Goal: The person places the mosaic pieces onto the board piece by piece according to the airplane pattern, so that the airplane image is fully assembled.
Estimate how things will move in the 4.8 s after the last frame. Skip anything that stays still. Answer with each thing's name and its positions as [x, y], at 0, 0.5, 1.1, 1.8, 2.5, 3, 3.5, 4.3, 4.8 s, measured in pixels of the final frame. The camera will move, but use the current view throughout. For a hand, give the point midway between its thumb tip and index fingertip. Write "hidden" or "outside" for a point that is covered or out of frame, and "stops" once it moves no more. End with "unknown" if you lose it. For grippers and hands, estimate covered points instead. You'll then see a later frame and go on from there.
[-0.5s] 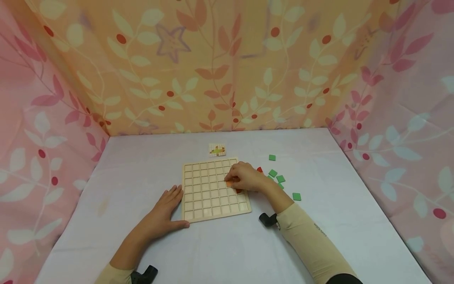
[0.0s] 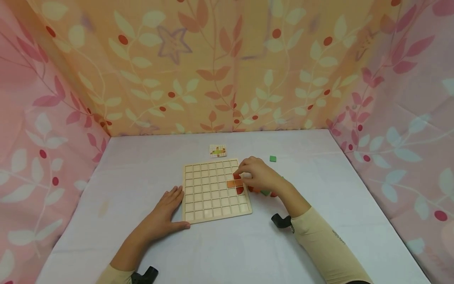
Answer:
orange square tile: [256, 190] [256, 190] [256, 190] [257, 190] [256, 189] [257, 189] [257, 188] [254, 182] [242, 178]
right hand: [237, 179] [249, 181] [255, 184] [254, 188] [254, 191] [255, 191] [255, 189] [252, 182] [239, 181]

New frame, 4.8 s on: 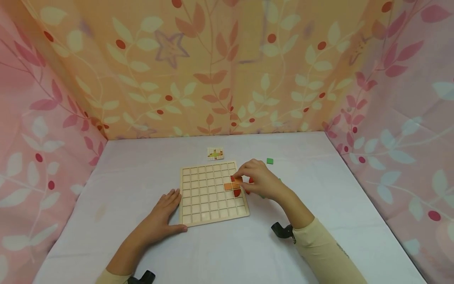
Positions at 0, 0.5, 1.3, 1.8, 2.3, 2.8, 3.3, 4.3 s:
orange square tile: [238, 180] [232, 190] [230, 195] stops
right hand: [236, 183] [228, 190] [226, 195] [225, 196] [226, 196] [226, 196] [235, 186] [274, 175]

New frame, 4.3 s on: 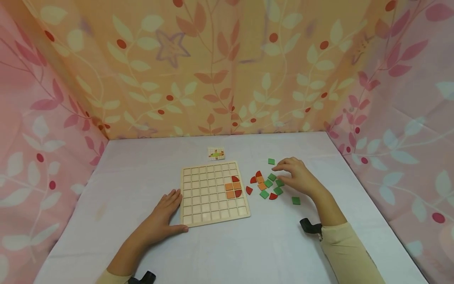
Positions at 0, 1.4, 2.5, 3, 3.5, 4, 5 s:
green square tile: [279, 183] [280, 183] [280, 180] [276, 174] [261, 171] [237, 173] [220, 187]
right hand: [275, 175] [279, 184] [280, 181] [276, 176] [261, 173] [236, 175] [218, 188]

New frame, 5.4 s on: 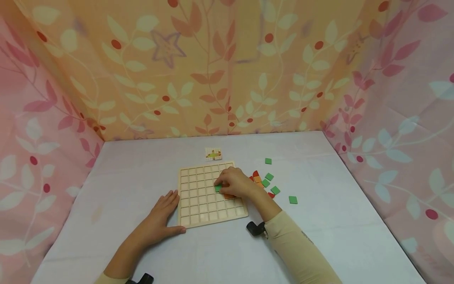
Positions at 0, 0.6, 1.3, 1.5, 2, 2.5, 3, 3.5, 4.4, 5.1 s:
green square tile: [275, 190] [275, 190] [275, 190] [275, 190] [275, 190] [275, 190] [275, 191] [276, 191] [276, 187] [265, 180]
right hand: [215, 189] [215, 190] [241, 184] [251, 185] [270, 186] [273, 190] [275, 193] [275, 193] [275, 189] [263, 183]

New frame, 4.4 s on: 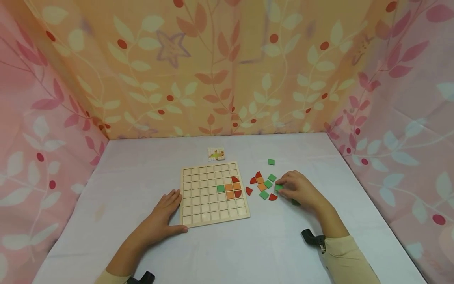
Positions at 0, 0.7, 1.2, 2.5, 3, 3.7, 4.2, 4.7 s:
green square tile: [279, 188] [267, 181] [245, 177] [222, 194] stops
right hand: [277, 190] [266, 184] [243, 181] [218, 196] [218, 199] [217, 200] [218, 199] [224, 191]

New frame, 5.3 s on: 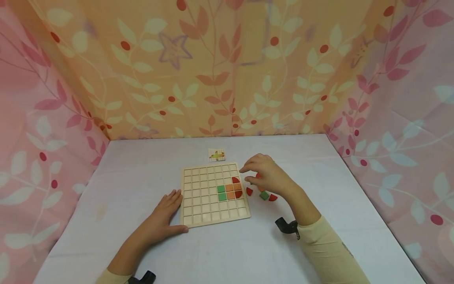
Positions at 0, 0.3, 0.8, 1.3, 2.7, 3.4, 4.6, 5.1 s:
green square tile: [296, 202] [296, 202] [296, 202] [296, 202] [296, 203] [291, 192] [258, 177] [240, 176]
right hand: [242, 178] [258, 179] [282, 187] [296, 199] [296, 204] [292, 194] [258, 179] [240, 179]

